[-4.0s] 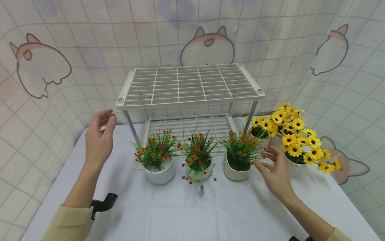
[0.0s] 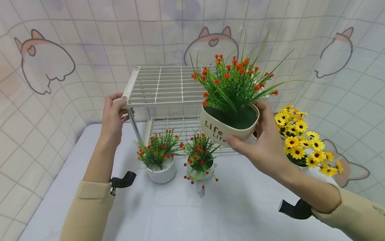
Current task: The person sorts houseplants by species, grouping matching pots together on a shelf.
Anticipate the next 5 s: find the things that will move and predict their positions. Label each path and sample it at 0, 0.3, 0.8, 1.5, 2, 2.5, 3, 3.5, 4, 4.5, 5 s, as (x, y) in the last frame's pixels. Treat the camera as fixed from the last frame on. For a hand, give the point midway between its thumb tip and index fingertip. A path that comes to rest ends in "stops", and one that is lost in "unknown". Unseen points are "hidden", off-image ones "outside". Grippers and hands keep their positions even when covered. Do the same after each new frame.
red-flowered plant in cream 'Life' pot: (232, 110) (224, 86) (212, 68) (202, 67) (188, 65) (170, 62) (158, 60) (153, 60) stops
right hand: (233, 120) (227, 99) (215, 80) (205, 79) (191, 77) (175, 74) (164, 70) (159, 70) (164, 76) (171, 90) (182, 104)

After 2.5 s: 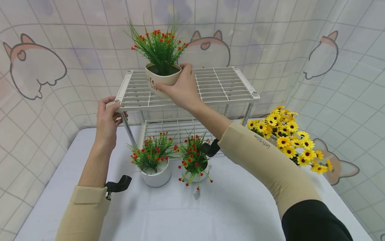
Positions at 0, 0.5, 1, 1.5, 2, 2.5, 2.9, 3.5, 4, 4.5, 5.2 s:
red-flowered plant in cream 'Life' pot: (163, 66) (150, 64) (146, 63) stops
right hand: (168, 76) (156, 73) (152, 73) (156, 79) (164, 92) (175, 107) (186, 128) (217, 136) (228, 148) (206, 164) (197, 160)

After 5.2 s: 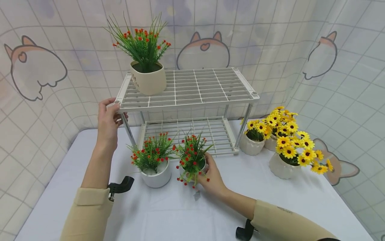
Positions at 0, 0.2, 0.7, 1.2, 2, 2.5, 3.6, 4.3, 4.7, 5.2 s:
red-flowered plant in rounded white pot: (193, 161) (193, 161) (194, 161) (205, 157) (211, 134) (215, 103) (194, 72) (190, 67) (187, 63) (185, 62)
right hand: (197, 160) (196, 161) (197, 163) (205, 161) (213, 136) (216, 106) (195, 83) (191, 77) (189, 75) (187, 72)

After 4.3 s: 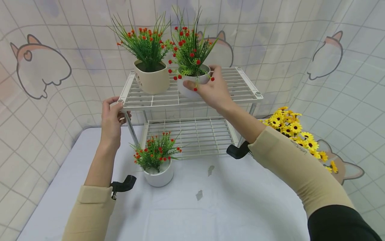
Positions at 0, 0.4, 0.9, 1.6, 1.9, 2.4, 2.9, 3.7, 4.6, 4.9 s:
right hand: (195, 77) (192, 74) (190, 72) (196, 77) (195, 84) (195, 108) (188, 144) (174, 165) (156, 164) (157, 164)

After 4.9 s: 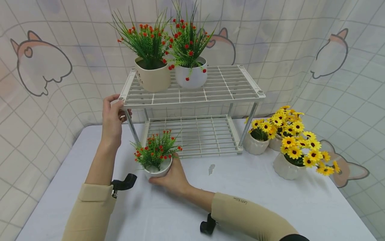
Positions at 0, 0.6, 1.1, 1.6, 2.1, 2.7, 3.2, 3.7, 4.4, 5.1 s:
red-flowered plant in ribbed white cylindrical pot: (157, 161) (162, 158) (177, 156) (196, 154) (222, 138) (249, 112) (255, 75) (248, 66) (242, 63) (235, 58)
right hand: (158, 163) (163, 160) (178, 160) (197, 159) (222, 142) (242, 116) (248, 85) (243, 76) (238, 72) (232, 66)

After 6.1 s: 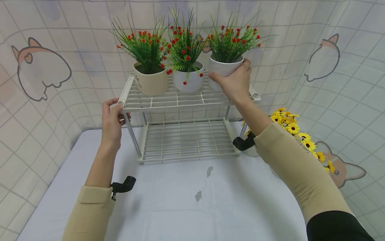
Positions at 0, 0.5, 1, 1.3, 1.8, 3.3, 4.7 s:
yellow sunflowers in white textured pot: (297, 151) (297, 151) (297, 151) (297, 151) (297, 151) (291, 156) (280, 159)
right hand: (224, 67) (230, 71) (235, 104) (235, 127) (244, 151) (291, 164) (278, 158)

